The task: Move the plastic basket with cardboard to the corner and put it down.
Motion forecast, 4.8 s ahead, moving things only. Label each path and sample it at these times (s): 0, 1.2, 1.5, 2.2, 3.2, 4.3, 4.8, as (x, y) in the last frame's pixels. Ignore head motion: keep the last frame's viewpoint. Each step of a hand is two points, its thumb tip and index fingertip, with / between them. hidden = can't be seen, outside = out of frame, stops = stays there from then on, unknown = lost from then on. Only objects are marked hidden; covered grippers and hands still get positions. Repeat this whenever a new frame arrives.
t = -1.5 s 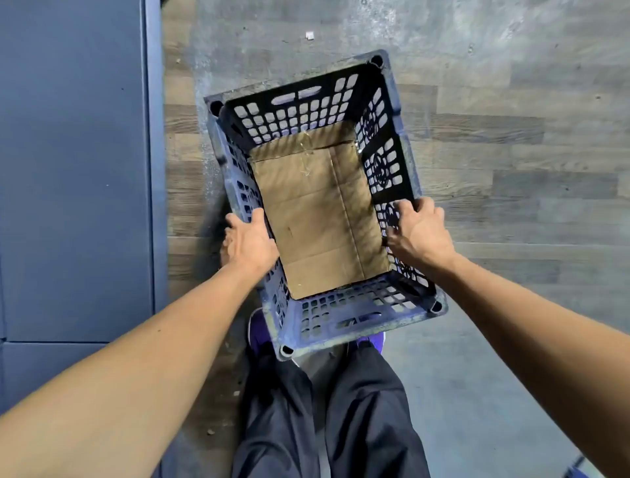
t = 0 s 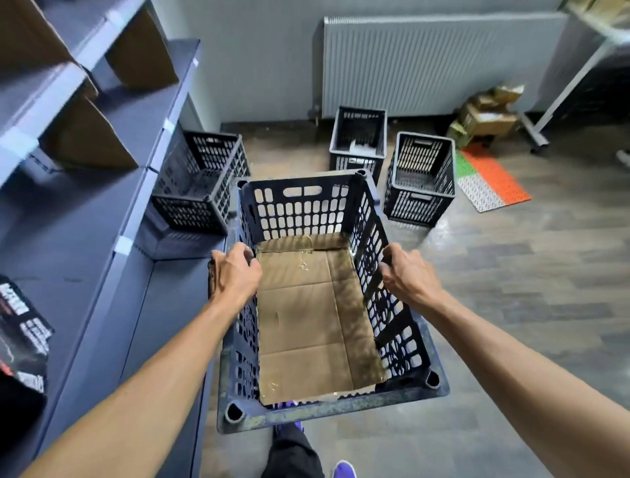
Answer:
dark blue plastic basket with cardboard: (317, 301) (304, 175) (305, 150) (282, 91) (283, 45) (270, 24) (267, 30)
left hand: (251, 258)/(251, 257) (244, 131)/(246, 133) (248, 108)/(249, 109) (238, 62)/(239, 61) (241, 24)/(243, 23) (237, 19)/(237, 17) (242, 38)/(241, 37)
right hand: (382, 261)/(391, 262) (364, 136)/(362, 126) (360, 111)/(357, 101) (330, 60)/(329, 57) (312, 20)/(313, 15) (288, 6)/(286, 5) (279, 12)/(276, 13)

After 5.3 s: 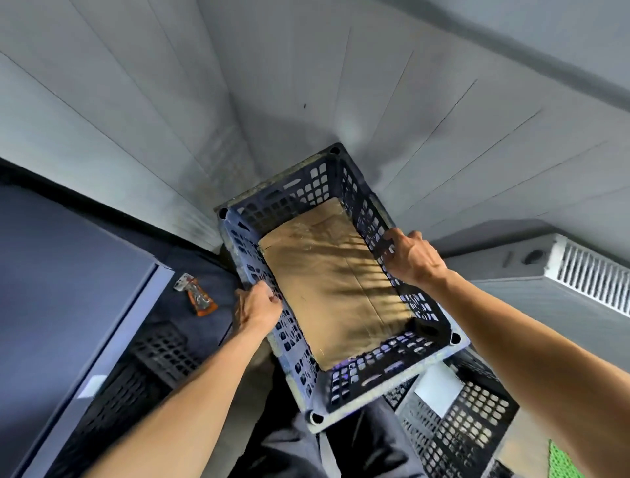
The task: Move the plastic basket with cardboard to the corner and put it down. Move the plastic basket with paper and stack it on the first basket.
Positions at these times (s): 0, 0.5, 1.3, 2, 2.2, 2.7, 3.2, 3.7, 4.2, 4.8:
dark blue plastic basket with cardboard: (335, 286) (321, 277) (321, 263) (324, 254) (324, 253) (328, 249) stops
black plastic basket with paper: (453, 414) (453, 414) (453, 414) (453, 414) (453, 414) (453, 414) (453, 414) (453, 414) (453, 414) (441, 421)
left hand: (274, 299)/(270, 302) (280, 298)/(281, 298) (313, 279)/(308, 284) (322, 279)/(316, 278) (326, 282)/(322, 278) (339, 303)/(338, 292) (378, 372)/(379, 356) (423, 426)/(430, 410) (417, 403)/(428, 396) (408, 388)/(413, 393)
right hand: (387, 248)/(384, 236) (360, 246)/(355, 239) (341, 231)/(339, 224) (340, 260)/(336, 255) (345, 269)/(341, 264) (359, 305)/(358, 296) (393, 380)/(392, 367) (435, 450)/(433, 435) (410, 429)/(414, 420) (388, 410)/(396, 411)

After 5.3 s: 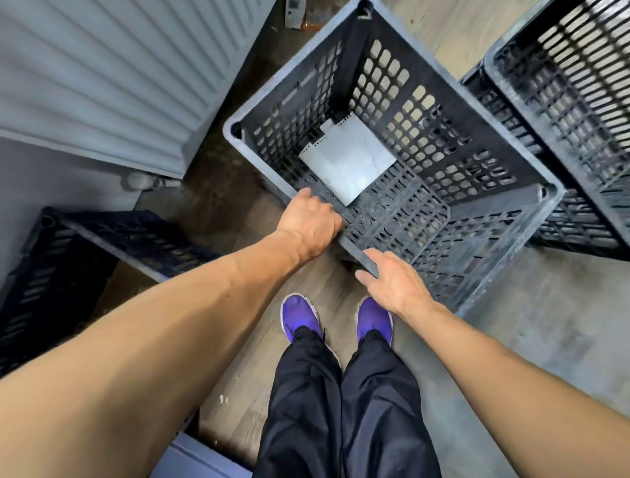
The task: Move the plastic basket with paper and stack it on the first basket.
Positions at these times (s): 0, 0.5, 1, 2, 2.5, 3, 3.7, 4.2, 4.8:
black plastic basket with paper: (389, 168) (355, 196) (336, 204) outside outside outside outside outside outside
left hand: (330, 222)/(329, 230) (325, 250)/(324, 249) (322, 348)/(322, 334) outside outside outside outside outside outside
right hand: (358, 271)/(360, 261) (384, 277)/(378, 267) (500, 362)/(439, 343) unknown

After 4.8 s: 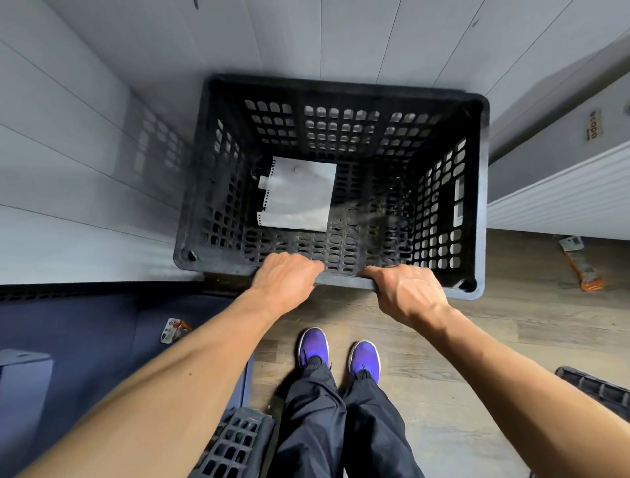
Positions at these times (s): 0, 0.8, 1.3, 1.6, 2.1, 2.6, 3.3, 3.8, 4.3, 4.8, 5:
black plastic basket with paper: (335, 187) (336, 189) (334, 191) (334, 187) (333, 186) (331, 192) (330, 212) stops
left hand: (308, 272)/(314, 269) (305, 275)/(312, 272) (317, 281)/(315, 273) (315, 280)/(317, 273) (364, 293)/(358, 274) (389, 285)/(374, 282) (387, 285)/(379, 281) (369, 293)/(343, 285) (362, 287)/(338, 279) (362, 287)/(340, 278) (360, 282)/(336, 272)
right hand: (373, 279)/(357, 268) (378, 280)/(355, 264) (374, 282)/(356, 269) (375, 283)/(365, 277) (406, 298)/(404, 286) (403, 296)/(417, 293) (395, 301)/(424, 290) (393, 307)/(416, 290) (393, 305)/(419, 296) (391, 303)/(416, 294) (391, 299)/(415, 287)

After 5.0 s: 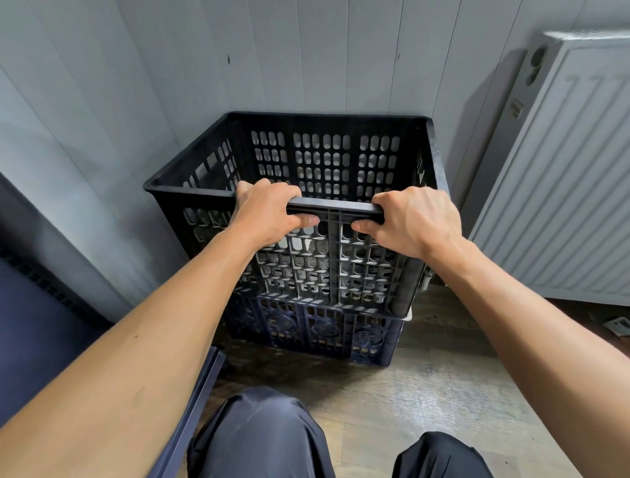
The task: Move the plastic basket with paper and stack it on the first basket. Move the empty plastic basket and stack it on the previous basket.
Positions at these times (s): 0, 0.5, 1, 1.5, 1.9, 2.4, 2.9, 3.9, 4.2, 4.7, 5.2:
left hand: (321, 212)/(299, 210) (318, 225)/(298, 186) (373, 250)/(363, 225) (382, 318)/(376, 303) (416, 397)/(412, 368) outside outside unknown
right hand: (352, 218)/(382, 217) (358, 223)/(376, 210) (389, 252)/(381, 214) (395, 326)/(381, 311) (423, 395)/(415, 371) outside outside unknown

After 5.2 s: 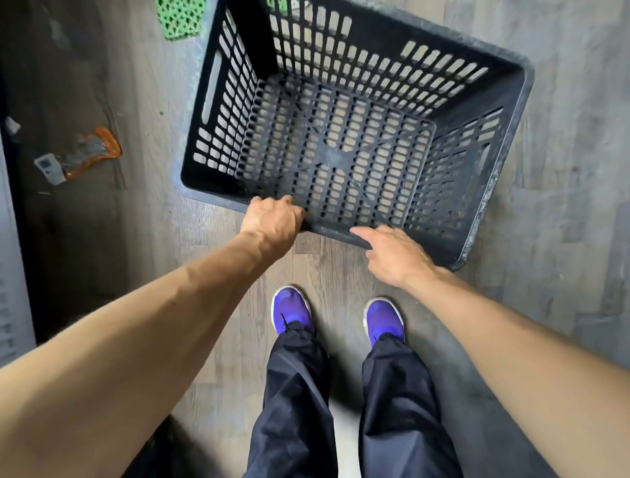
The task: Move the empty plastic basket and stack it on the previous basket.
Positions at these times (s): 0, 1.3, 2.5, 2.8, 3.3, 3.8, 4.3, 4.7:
empty black plastic basket: (349, 128) outside hidden hidden hidden hidden hidden outside

